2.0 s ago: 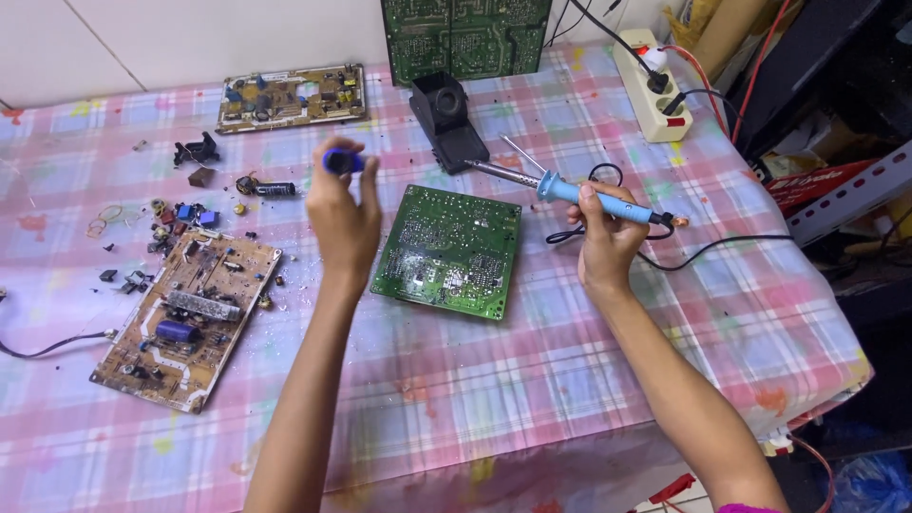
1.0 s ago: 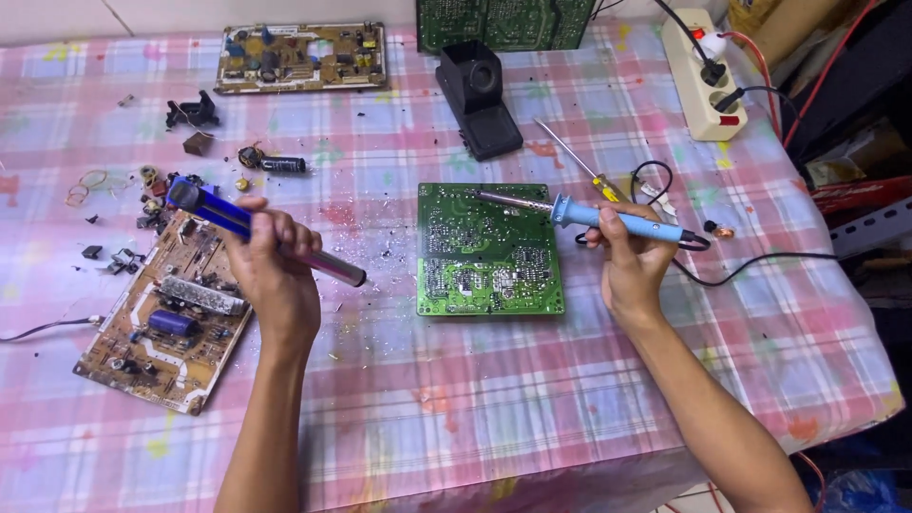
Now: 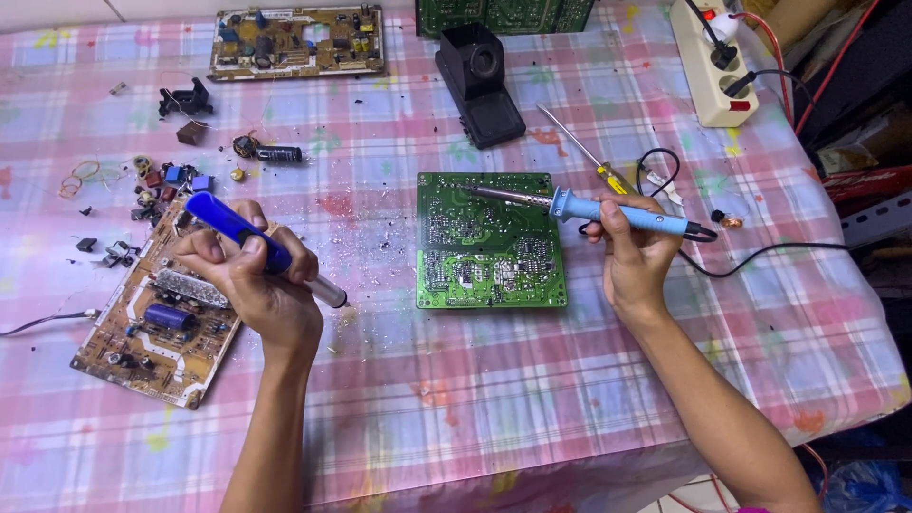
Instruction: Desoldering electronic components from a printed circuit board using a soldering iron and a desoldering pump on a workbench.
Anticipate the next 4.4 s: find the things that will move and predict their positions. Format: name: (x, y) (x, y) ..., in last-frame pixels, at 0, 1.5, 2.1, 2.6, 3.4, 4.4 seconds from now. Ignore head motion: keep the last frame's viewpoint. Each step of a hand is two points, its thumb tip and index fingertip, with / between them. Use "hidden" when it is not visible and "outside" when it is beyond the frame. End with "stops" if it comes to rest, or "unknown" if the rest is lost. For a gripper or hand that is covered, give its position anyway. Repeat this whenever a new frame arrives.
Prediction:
light blue soldering iron: (584, 208) (561, 223) (545, 234) (546, 234) (568, 208) (564, 188)
blue and silver desoldering pump: (266, 251) (319, 220) (318, 219) (306, 218) (317, 226) (346, 230)
left hand: (256, 241)/(212, 250) (307, 210)/(287, 204) (307, 208)/(288, 203) (295, 207)/(274, 203) (329, 222)/(299, 212) (364, 226)/(336, 213)
right hand: (604, 197)/(608, 197) (581, 214)/(581, 212) (560, 228)/(562, 224) (562, 228)/(562, 223) (583, 205)/(586, 200) (572, 178)/(578, 178)

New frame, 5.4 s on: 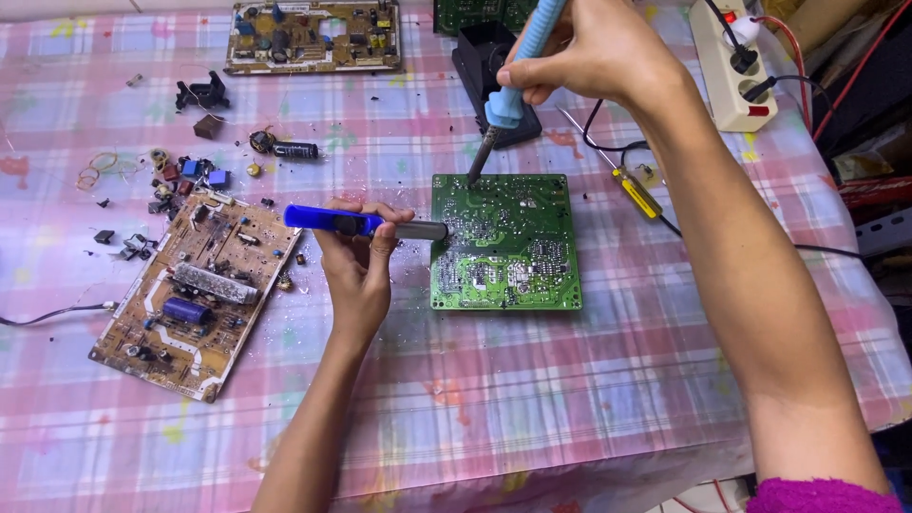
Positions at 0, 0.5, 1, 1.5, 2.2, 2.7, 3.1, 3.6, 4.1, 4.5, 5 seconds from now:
light blue soldering iron: (514, 83) (517, 95) (517, 97) (515, 90) (523, 91) (576, 114) (632, 134) (650, 146) (642, 154) (613, 168) (599, 175)
blue and silver desoldering pump: (368, 225) (368, 226) (383, 214) (403, 205) (409, 210) (417, 212) (444, 194) (532, 130) (412, 161) (401, 218) (405, 230)
left hand: (385, 225)/(363, 211) (386, 226)/(360, 209) (401, 221)/(367, 197) (424, 212)/(391, 193) (428, 216)/(397, 200) (434, 218)/(407, 201) (462, 203)/(440, 183) (530, 169)/(528, 116) (444, 167)/(423, 146) (424, 226)/(405, 200) (431, 235)/(405, 212)
right hand: (502, 80)/(514, 71) (506, 98)/(511, 86) (507, 103)/(509, 93) (498, 95)/(516, 95) (517, 88)/(521, 93) (574, 99)/(580, 107) (651, 119)/(651, 122) (667, 133)/(669, 133) (661, 138)/(664, 138) (628, 151)/(628, 152) (613, 157)/(615, 160)

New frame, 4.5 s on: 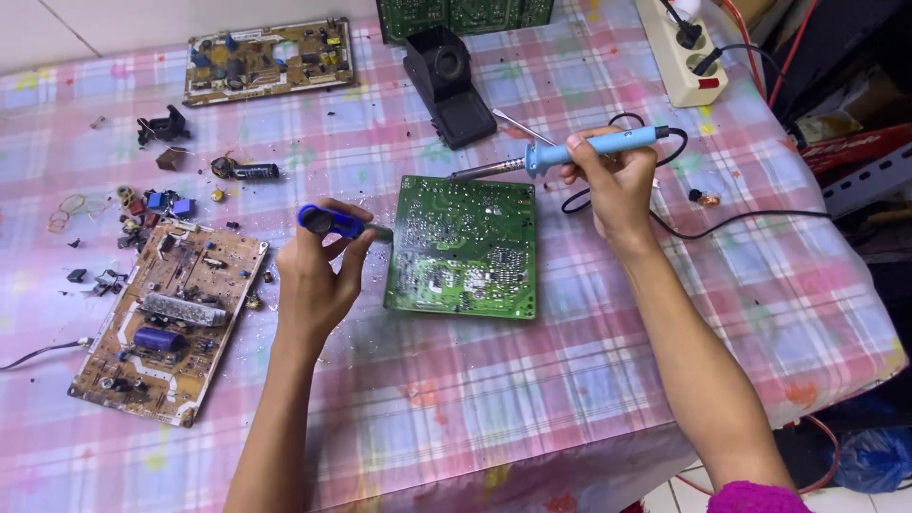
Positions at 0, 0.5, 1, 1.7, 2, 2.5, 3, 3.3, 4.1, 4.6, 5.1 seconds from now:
light blue soldering iron: (559, 154) (545, 162) (534, 166) (521, 151) (524, 155) (539, 171) (535, 171) (503, 146) (456, 115) (434, 101) (435, 103)
blue and silver desoldering pump: (346, 225) (349, 236) stops
left hand: (372, 231)/(348, 207) (376, 239)/(345, 219) (386, 241)/(361, 226) (388, 240)/(361, 225) (389, 241)/(363, 226) (378, 237)/(352, 218) (378, 239)/(349, 221) (376, 241)/(352, 224) (380, 246)/(360, 228) stops
right hand: (569, 135)/(571, 137) (555, 143)/(559, 146) (542, 147)/(545, 156) (523, 133)/(536, 138) (519, 142)/(528, 143) (554, 149)/(555, 160) (547, 148)/(551, 161) (494, 135)/(504, 134) (438, 114)/(452, 112) (423, 106)/(426, 98) (427, 106)/(428, 97)

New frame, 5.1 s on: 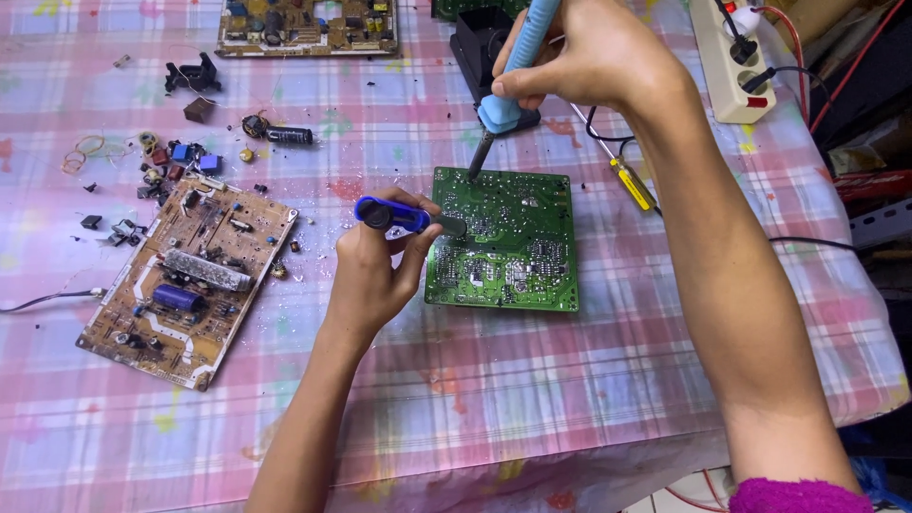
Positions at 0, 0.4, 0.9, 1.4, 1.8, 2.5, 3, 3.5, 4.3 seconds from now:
light blue soldering iron: (509, 87) (505, 86) (556, 118) (602, 163) (604, 166) (597, 166) (548, 105) (516, 88) (512, 87)
right hand: (499, 89)/(502, 80) (493, 91)/(497, 81) (544, 108)/(548, 107) (616, 140)/(612, 146) (620, 144)/(617, 153) (613, 145)/(612, 154) (537, 100)/(540, 100) (501, 111)/(501, 97) (501, 113)/(500, 103)

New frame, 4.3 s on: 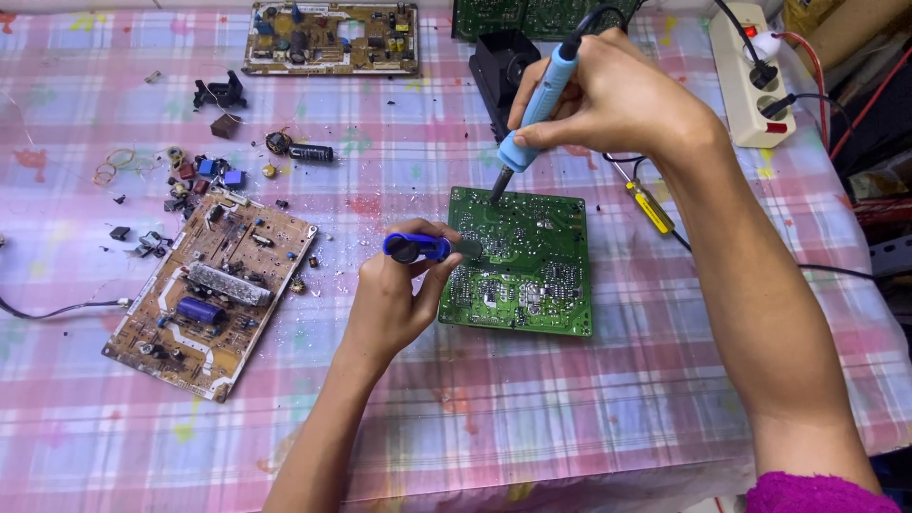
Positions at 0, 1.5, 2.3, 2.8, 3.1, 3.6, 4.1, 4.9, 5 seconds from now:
light blue soldering iron: (532, 121) (528, 116) (532, 119) (513, 112) (539, 112) (614, 178) (624, 186) (617, 190) (616, 191)
blue and silver desoldering pump: (433, 248) (419, 247) (350, 256) (337, 252) (389, 248) (432, 251) (438, 249) (482, 306) (497, 310)
left hand: (455, 262)/(436, 232) (444, 253)/(422, 230) (349, 268)/(360, 265) (355, 250)/(331, 252) (426, 245)/(404, 221) (453, 256)/(432, 237) (461, 257)/(439, 238) (519, 314)/(498, 294) (533, 318)/(518, 300)
right hand: (521, 146)/(520, 136) (512, 128)/(516, 128) (504, 123)/(524, 129) (494, 118)/(503, 117) (525, 113)/(533, 109) (624, 160)/(624, 166) (629, 172)/(632, 173) (631, 177)/(629, 181) (629, 177)/(627, 180)

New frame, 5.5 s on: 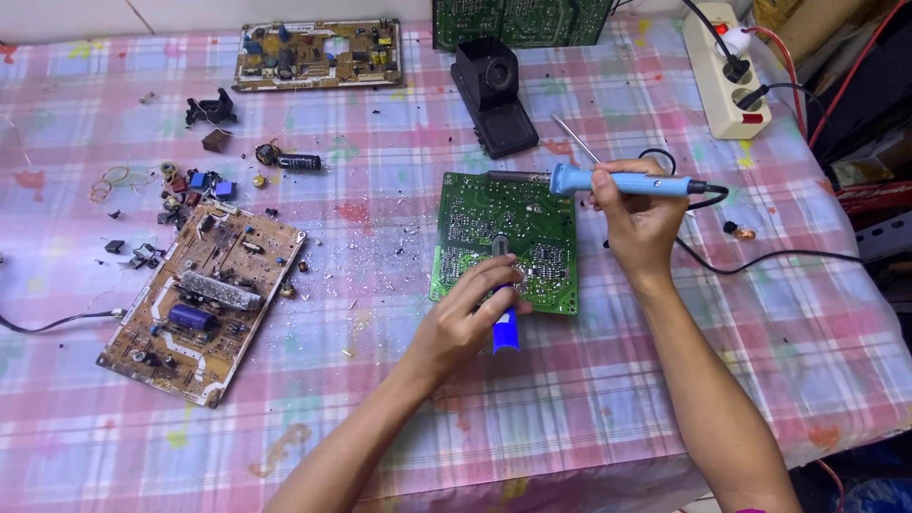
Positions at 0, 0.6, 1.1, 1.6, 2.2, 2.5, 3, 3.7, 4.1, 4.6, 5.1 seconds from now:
light blue soldering iron: (591, 181) (579, 186) (577, 193) (570, 227) (574, 222) (573, 224) (573, 224) (573, 223) (577, 220) (580, 216) (583, 215)
blue and silver desoldering pump: (503, 294) (441, 266) (432, 246) (394, 202) (424, 208) stops
left hand: (528, 305)/(518, 291) (477, 266)/(455, 251) (457, 249)/(440, 230) (411, 204)/(388, 188) (441, 215)/(420, 198) stops
right hand: (598, 169)/(601, 171) (588, 175)/(590, 178) (584, 182)/(587, 184) (568, 226)/(573, 223) (575, 220)/(577, 218) (576, 223)/(578, 221) (574, 221)/(578, 221) (576, 221)/(578, 218) (583, 216)/(581, 214) (589, 213)/(588, 209) (592, 210)/(592, 206)

